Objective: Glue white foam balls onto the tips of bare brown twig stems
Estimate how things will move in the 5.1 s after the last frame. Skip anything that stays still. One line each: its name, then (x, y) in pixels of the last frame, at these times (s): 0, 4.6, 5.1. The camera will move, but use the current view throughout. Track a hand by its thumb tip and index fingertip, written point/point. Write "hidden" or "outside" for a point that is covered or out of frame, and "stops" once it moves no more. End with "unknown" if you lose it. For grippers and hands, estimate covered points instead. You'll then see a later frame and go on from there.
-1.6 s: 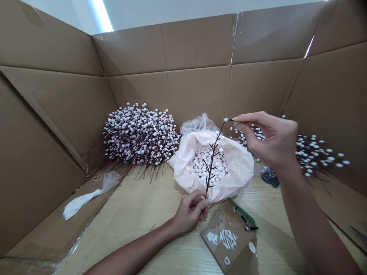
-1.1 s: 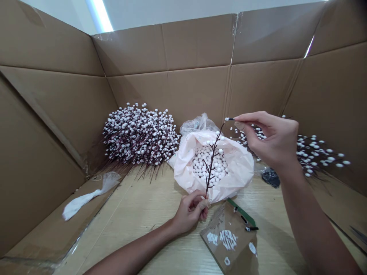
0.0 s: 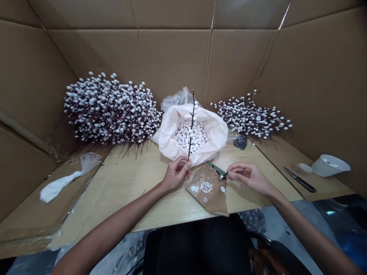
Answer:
brown twig stem with white balls: (192, 127) (189, 2) outside
left hand: (192, 164)/(190, 164) (208, 113)/(197, 116) (205, 111)/(195, 114)

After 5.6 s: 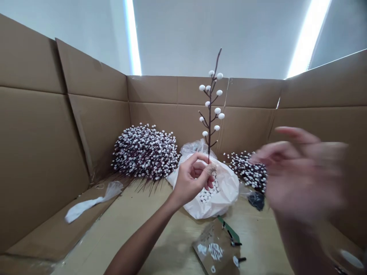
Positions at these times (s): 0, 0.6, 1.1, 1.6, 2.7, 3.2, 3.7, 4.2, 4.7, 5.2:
brown twig stem with white balls: (210, 109) (224, 119) (209, 128) (202, 123) (208, 126) (208, 124) (216, 126) (219, 129) stops
left hand: (218, 166)/(210, 168) (221, 176)/(214, 173) (211, 161)/(209, 155) (206, 153)/(206, 148) (208, 156)/(209, 152) (210, 156)/(209, 150) (215, 160)/(215, 152) stops
right hand: (278, 151)/(263, 135) (213, 161)/(210, 159) (203, 168)/(200, 168) (214, 163)/(213, 164) (205, 188)/(204, 185) (221, 154)/(218, 152) (226, 148)/(226, 151) (225, 150)/(224, 153) (222, 151)/(220, 151) (219, 152)/(218, 153)

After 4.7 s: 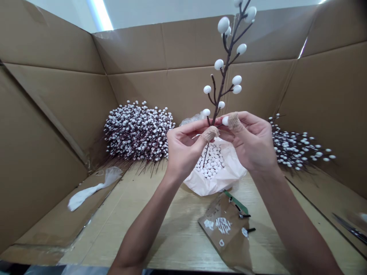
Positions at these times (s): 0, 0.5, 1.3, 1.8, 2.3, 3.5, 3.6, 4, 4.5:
brown twig stem with white balls: (222, 82) (220, 85) (193, 83) (189, 96) (175, 110) (199, 119) (199, 122) (203, 121) (209, 123)
white foam ball: (225, 121) (222, 123) (205, 115) (193, 112) hidden hidden hidden hidden hidden
left hand: (222, 131)/(218, 122) (222, 131)/(218, 122) (203, 124)/(199, 118) (178, 113)/(185, 107) (186, 117)/(178, 116) (206, 132)/(206, 125) (206, 133)/(206, 127) (211, 135)/(208, 132) (219, 140)/(211, 136)
right hand: (229, 118)/(225, 120) (224, 122)/(223, 123) (201, 150)/(196, 147) (190, 156)/(193, 158) (186, 160)/(185, 164) (206, 160)/(206, 159) (208, 150)/(204, 149) (225, 126)/(221, 126) (231, 120)/(229, 123)

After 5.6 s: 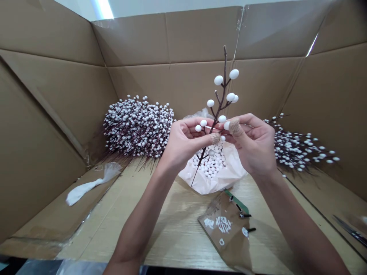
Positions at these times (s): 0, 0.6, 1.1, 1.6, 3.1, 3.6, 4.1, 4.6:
brown twig stem with white balls: (216, 119) (216, 118) (213, 120) (202, 121) (177, 126) (185, 132) (192, 139) (199, 146)
white foam ball: (227, 125) (225, 127) (222, 128) (215, 119) hidden hidden hidden hidden
left hand: (224, 139)/(217, 127) (228, 140)/(219, 129) (226, 138)/(217, 129) (213, 129)/(207, 121) (179, 107)/(174, 101) (186, 113)/(181, 104) (197, 120)/(194, 110) (208, 126)/(205, 117)
right hand: (230, 125)/(229, 126) (227, 126)/(226, 127) (223, 127)/(222, 127) (236, 120)/(217, 117) (194, 168)/(205, 174) (203, 154)/(202, 157) (208, 167)/(205, 166) (205, 158)/(206, 158)

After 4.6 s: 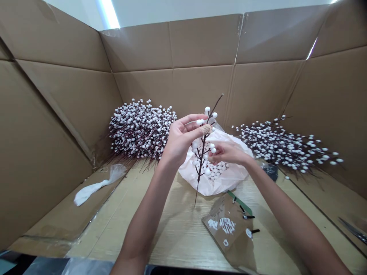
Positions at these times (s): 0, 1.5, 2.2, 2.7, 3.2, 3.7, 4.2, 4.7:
brown twig stem with white balls: (203, 147) (215, 150) (212, 149) (210, 150) (206, 155) (202, 151) (196, 156) (198, 159)
white foam ball: hidden (234, 125) (227, 128) (226, 128) (213, 137) hidden hidden hidden
left hand: (212, 128)/(209, 119) (230, 135)/(224, 126) (224, 136)/(220, 126) (223, 137)/(215, 119) (214, 129)/(210, 116) (206, 124)/(197, 113) (204, 124)/(197, 113) (212, 130)/(203, 118)
right hand: (208, 160)/(209, 160) (239, 123)/(234, 126) (229, 128)/(228, 127) (228, 126)/(227, 126) (214, 140)/(214, 136) (215, 134)/(212, 142) (210, 173)/(206, 174) (227, 134)/(220, 137)

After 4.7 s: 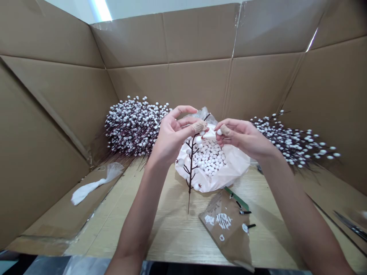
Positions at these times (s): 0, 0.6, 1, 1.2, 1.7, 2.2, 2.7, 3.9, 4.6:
brown twig stem with white balls: (192, 157) (201, 159) (202, 160) (202, 159) (196, 159) (194, 160) (194, 163) (161, 141) (157, 140)
white foam ball: (220, 131) (234, 119) (233, 120) (231, 122) (225, 126) (222, 128) (220, 130) (153, 96) (148, 88)
left hand: (205, 127)/(197, 115) (220, 134)/(209, 121) (224, 135)/(210, 122) (224, 135)/(209, 122) (220, 136)/(200, 123) (220, 138)/(198, 124) (219, 138)/(196, 124) (155, 106)/(138, 109) (117, 104)/(103, 105)
right hand: (221, 131)/(215, 133) (238, 116)/(231, 116) (237, 117)/(232, 122) (236, 119)/(232, 123) (230, 122)/(225, 126) (224, 126)/(221, 127) (222, 128)/(219, 128) (177, 192)/(173, 191) (158, 189)/(171, 195)

